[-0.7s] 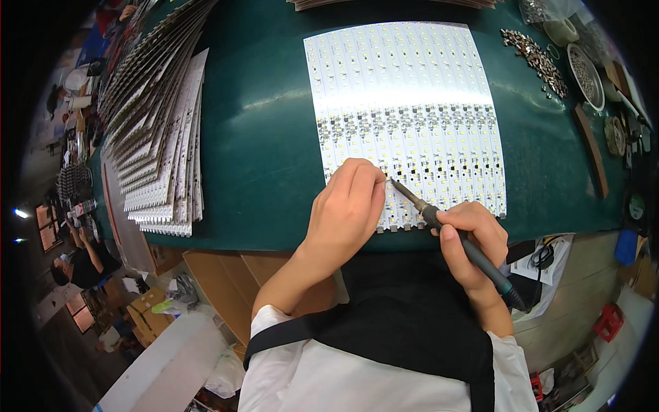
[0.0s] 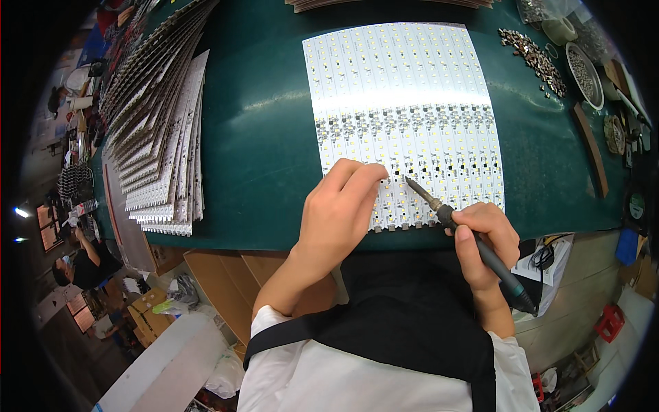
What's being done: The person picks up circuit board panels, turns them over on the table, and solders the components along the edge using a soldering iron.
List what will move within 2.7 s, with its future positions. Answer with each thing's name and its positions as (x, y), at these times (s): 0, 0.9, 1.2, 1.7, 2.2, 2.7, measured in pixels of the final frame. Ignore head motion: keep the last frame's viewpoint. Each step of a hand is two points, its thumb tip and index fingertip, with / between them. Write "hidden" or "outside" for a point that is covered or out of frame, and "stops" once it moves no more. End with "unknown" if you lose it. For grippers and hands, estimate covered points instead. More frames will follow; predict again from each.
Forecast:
left hand: (374, 188)/(375, 179) (390, 183)/(392, 179) (387, 181)/(388, 179) (401, 182)/(402, 175) (405, 181)/(407, 179) (396, 179)/(400, 171)

